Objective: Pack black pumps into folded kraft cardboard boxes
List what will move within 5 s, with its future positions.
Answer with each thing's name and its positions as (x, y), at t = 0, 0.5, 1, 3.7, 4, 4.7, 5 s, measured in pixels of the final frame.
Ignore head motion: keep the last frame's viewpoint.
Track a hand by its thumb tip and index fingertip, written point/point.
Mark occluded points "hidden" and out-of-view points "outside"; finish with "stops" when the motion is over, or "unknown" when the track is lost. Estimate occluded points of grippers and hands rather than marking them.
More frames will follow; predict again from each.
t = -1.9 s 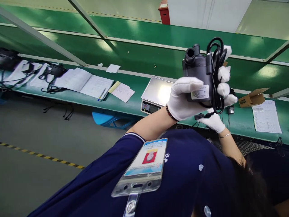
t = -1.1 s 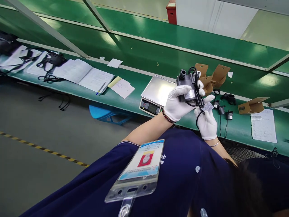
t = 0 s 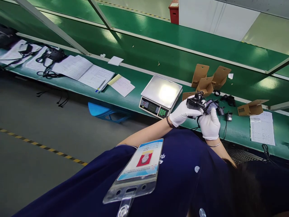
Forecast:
large black pump with coiled cord: (196, 104) (200, 111) (200, 110) (194, 108) (198, 108) (177, 87) (187, 98)
left hand: (202, 115)/(203, 101) (206, 125)/(204, 105) (205, 123)/(202, 105) (198, 125)/(203, 100) (203, 125)/(202, 97) (187, 100)/(183, 80) (192, 112)/(191, 91)
right hand: (213, 107)/(207, 102) (216, 111)/(209, 103) (214, 111)/(208, 106) (210, 104)/(206, 93) (213, 105)/(208, 89) (204, 115)/(202, 114) (204, 118)/(202, 114)

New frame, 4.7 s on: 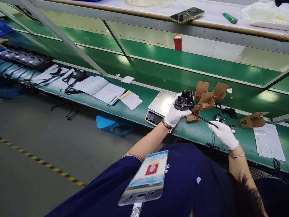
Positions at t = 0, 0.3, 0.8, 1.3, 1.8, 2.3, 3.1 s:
large black pump with coiled cord: (184, 101) (193, 111) (199, 124) (198, 124) (198, 131) (193, 114) (190, 115)
left hand: (193, 112)/(189, 95) (198, 123)/(196, 104) (201, 140)/(203, 114) (204, 134)/(201, 112) (202, 142)/(202, 127) (189, 126)/(190, 120) (186, 124)/(188, 121)
right hand: (209, 126)/(207, 125) (209, 128)/(207, 124) (211, 112)/(205, 113) (191, 136)/(205, 111) (196, 131)/(198, 125) (190, 118)/(193, 109) (188, 120)/(189, 111)

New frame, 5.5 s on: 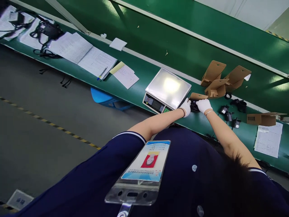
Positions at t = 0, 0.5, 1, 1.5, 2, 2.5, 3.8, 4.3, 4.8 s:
left hand: (192, 112)/(195, 109) (189, 109)/(189, 104) (189, 108)/(189, 104) (190, 110)/(191, 107) (192, 107)/(192, 108) (191, 107)/(194, 107) (188, 113)/(190, 110) (190, 112)/(194, 110) (197, 111)/(201, 105)
right hand: (198, 104)/(198, 105) (194, 106)/(192, 106) (193, 108)/(193, 108) (198, 112)/(196, 109) (198, 111)/(199, 109) (197, 113)/(196, 110) (194, 108)/(193, 104) (224, 111)/(227, 107) (216, 114)/(221, 107)

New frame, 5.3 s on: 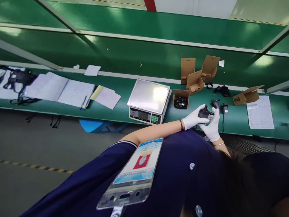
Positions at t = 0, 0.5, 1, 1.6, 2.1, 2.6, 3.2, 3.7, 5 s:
small black pump with green sticker: (205, 113) (202, 125) (199, 122) (191, 127) (189, 131) (170, 109) (167, 108) (174, 109) (187, 118)
green utility knife: hidden hidden hidden hidden hidden outside outside outside (208, 115)
left hand: (210, 122)/(206, 104) (209, 135)/(208, 120) (196, 112)/(198, 117) (190, 117)/(192, 124) (190, 122)/(193, 131) (172, 102)/(174, 111) (168, 96)/(171, 107) (170, 103)/(179, 106) (187, 110)/(190, 117)
right hand: (198, 123)/(215, 110) (193, 128)/(206, 117) (204, 136)/(204, 134) (198, 135)/(199, 133) (194, 122)/(192, 125) (167, 99)/(165, 94) outside (227, 17)/(216, 22) (200, 120)/(200, 117)

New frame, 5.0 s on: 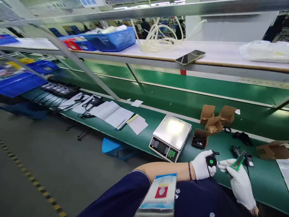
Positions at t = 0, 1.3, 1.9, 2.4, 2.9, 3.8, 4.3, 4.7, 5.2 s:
small black pump with green sticker: (211, 160) hidden (210, 163) (212, 163) (212, 164) (211, 159) (211, 156) (208, 154) (208, 154)
green utility knife: (238, 162) (215, 125) (232, 161) (220, 167) (216, 168) (215, 164) (220, 149) (216, 153) (213, 157)
right hand: (227, 165)/(226, 162) (212, 126)/(210, 126) (232, 153)/(224, 147) (223, 171)/(219, 158) (219, 172)/(216, 158) (217, 168)/(214, 155) (216, 150)/(220, 143) (219, 158)/(216, 148) (215, 161)/(212, 150)

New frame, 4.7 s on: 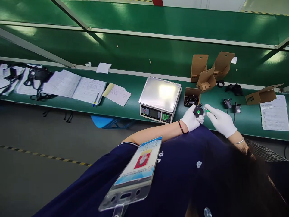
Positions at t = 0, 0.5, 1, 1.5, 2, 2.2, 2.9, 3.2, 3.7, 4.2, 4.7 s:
green utility knife: (206, 110) (203, 113) (203, 113) (203, 114) (203, 114) (203, 114) (203, 114) (203, 114) (203, 115) (209, 109) (204, 115)

